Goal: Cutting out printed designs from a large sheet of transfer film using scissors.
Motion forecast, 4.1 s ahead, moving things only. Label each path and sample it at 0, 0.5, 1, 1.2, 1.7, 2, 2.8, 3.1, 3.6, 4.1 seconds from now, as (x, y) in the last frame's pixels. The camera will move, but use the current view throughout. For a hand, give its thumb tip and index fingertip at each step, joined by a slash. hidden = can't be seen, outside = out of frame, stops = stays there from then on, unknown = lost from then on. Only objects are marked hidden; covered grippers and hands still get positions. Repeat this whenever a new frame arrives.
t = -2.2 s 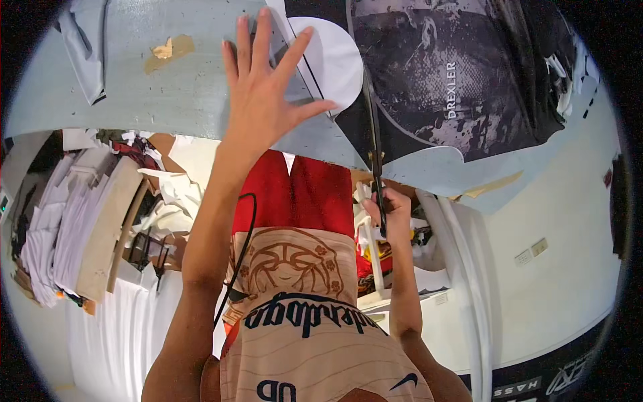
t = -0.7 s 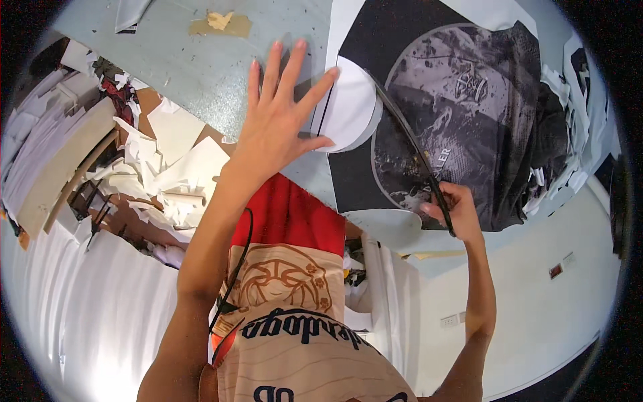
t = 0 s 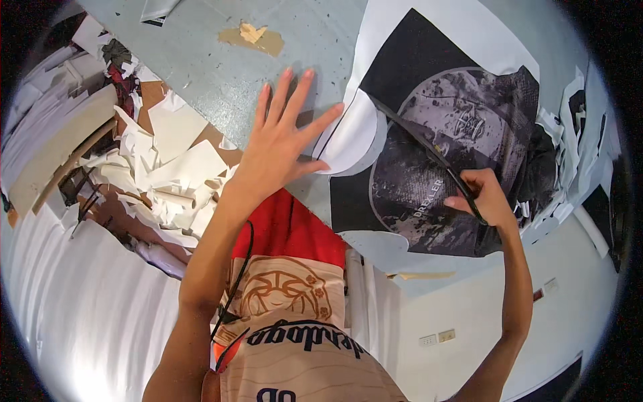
large black scissors: (434, 153) (434, 171) (425, 148) (418, 166) (329, 164) (321, 154) (311, 155) (312, 156) (323, 141) (335, 118)
left hand: (319, 167)/(343, 111) (312, 170)/(348, 125) (313, 170)/(347, 125) (310, 170)/(340, 126) (332, 81)/(328, 78) (357, 78)/(351, 82) (351, 79)/(347, 84) (347, 78)/(343, 86) (344, 81)/(341, 86) (341, 86)/(340, 89)
right hand: (446, 203)/(472, 200) (442, 225)/(457, 221) (441, 202)/(461, 198) (421, 217)/(445, 210) (299, 206)/(297, 211) (285, 194)/(284, 198) (267, 188)/(277, 206) (273, 191)/(281, 204) (280, 181)/(288, 192) (287, 150)/(290, 174)

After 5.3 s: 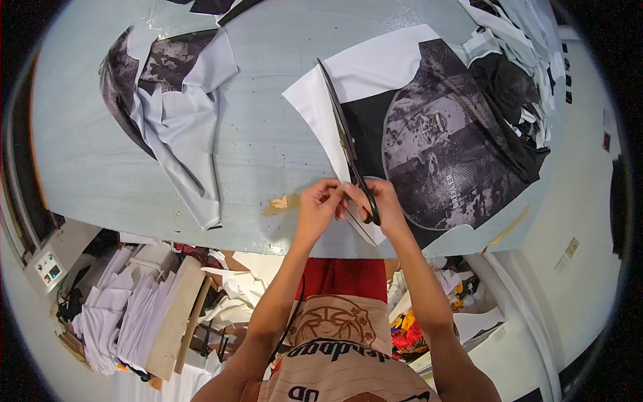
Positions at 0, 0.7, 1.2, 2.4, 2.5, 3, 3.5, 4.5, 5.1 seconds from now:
large black scissors: (349, 149) (443, 205) (474, 212) (517, 184) (514, 188) (519, 258) (518, 244) (524, 252) (505, 255)
black printed DREXLER jersey panel: (442, 146) (451, 149) (388, 215) (406, 140) (399, 139) (487, 184) stops
left hand: (341, 186)/(344, 187) (379, 163)/(385, 125) (413, 177)/(420, 143) (297, 192)/(268, 180) (284, 200)/(254, 193) (465, 253)/(471, 241) (477, 254)/(478, 242) (506, 230)/(510, 216) (471, 252)/(461, 244)
right hand: (345, 184)/(357, 206) (427, 215)/(428, 221) (451, 234)/(457, 234) (508, 213)/(512, 204) (507, 220)/(510, 213) (511, 282)/(511, 286) (518, 267)/(521, 266) (525, 272)/(525, 274) (510, 274)/(512, 272)

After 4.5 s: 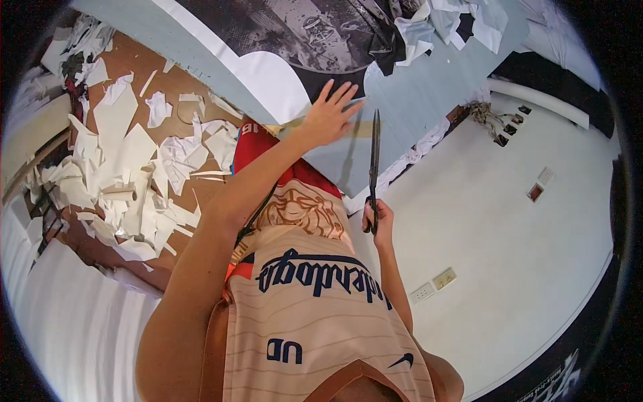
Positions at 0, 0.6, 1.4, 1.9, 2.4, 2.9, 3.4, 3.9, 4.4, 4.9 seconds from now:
large black scissors: (373, 174) (343, 170) (336, 154) (336, 142) (339, 130) (354, 118) (356, 90) (358, 59) (338, 46) (322, 117)
left hand: (351, 123)/(363, 102) (288, 117)/(277, 88) (291, 117)/(279, 88) (291, 119)/(280, 89) (292, 122)/(280, 92) (295, 126)/(283, 95) (292, 129)/(281, 97) (290, 131)/(278, 98) (291, 132)/(279, 99) (239, 67)/(223, 44)
right hand: (366, 203)/(366, 209) (343, 200)/(347, 202) (334, 181)/(343, 190) (335, 170)/(344, 177) (341, 160)/(353, 166) (358, 145)/(372, 150) (374, 117)/(390, 116) (377, 77)/(397, 65) (366, 61)/(385, 46) (336, 153)/(351, 153)

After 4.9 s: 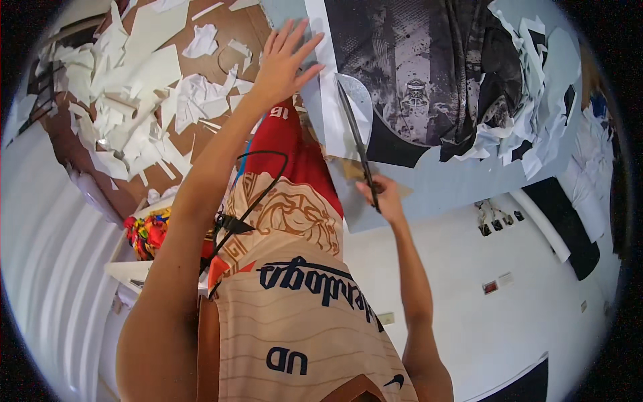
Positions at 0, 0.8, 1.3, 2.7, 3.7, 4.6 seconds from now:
large black scissors: (360, 148) (350, 129) (353, 120) (362, 101) (353, 48) outside
right hand: (356, 185)/(366, 191) (338, 161)/(343, 167) (341, 152)/(347, 161) (353, 133)/(360, 144) (343, 74)/(353, 91) outside/(340, 23)

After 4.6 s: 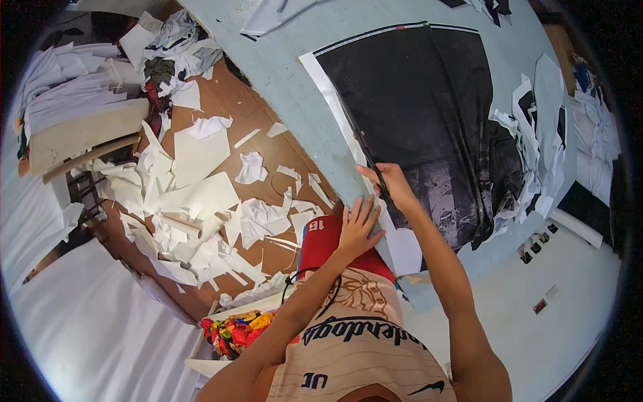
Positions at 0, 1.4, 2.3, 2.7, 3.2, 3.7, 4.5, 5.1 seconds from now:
large black scissors: (362, 143) (344, 117) (433, 265) (458, 295) (465, 290) (469, 268) (439, 298) (482, 248)
black printed DREXLER jersey panel: (422, 131) (422, 131) (422, 131) (396, 133) (402, 136) (427, 84) outside outside
black printed jersey panel with white border: hidden hidden (508, 180) (508, 180) (508, 180) (508, 180) (508, 180) (485, 220)
long white strip with rounded end: (357, 156) (375, 167) hidden hidden hidden hidden hidden hidden
left hand: (383, 233)/(379, 207) (379, 227)/(378, 212) (336, 241)/(328, 230) (400, 231)/(399, 204) (404, 199)/(403, 188) (475, 47)/(474, 48) (458, 158)/(464, 150) (418, 252)/(414, 246)
right hand: (359, 170)/(371, 184) (339, 141)/(356, 156) (422, 287)/(423, 297) (444, 305)/(439, 315) (453, 299)/(447, 307) (453, 286)/(445, 294) (418, 299)/(406, 309) (453, 253)/(452, 256)

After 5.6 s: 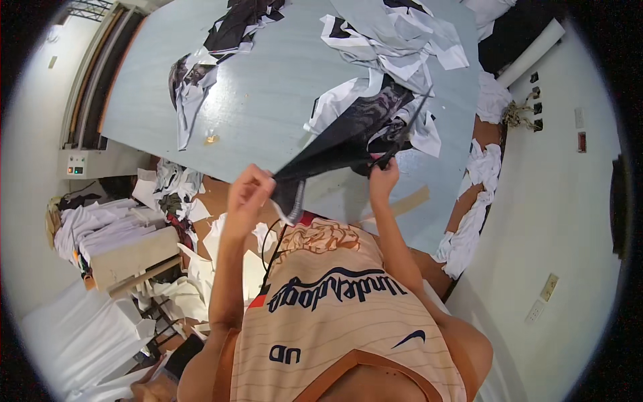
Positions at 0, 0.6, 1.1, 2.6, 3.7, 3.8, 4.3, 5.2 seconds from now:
large black scissors: (404, 133) (480, 3) (399, 158) outside outside outside (360, 11) (376, 113)
black printed jersey panel with white border: (342, 141) (322, 75) (327, 144) (221, 69) (264, 104) (269, 99) (266, 98) (296, 114)
black fabric panel with white edging: hidden hidden (426, 151) (426, 151) (380, 67) (383, 35) (357, 16) (322, 26)
left hand: (271, 182)/(264, 188) (111, 88)/(126, 82) (233, 150)/(237, 155) (108, 199)/(108, 188) (283, 187)/(282, 192) (289, 185)/(289, 190) (299, 185)/(287, 175) (256, 111)/(247, 100)
right hand: (375, 162)/(378, 157) (424, 35)/(440, 39) (375, 173)/(389, 179) (390, 3)/outside (412, 6)/(417, 4) outside (348, 24)/(362, 23) (376, 142)/(384, 141)

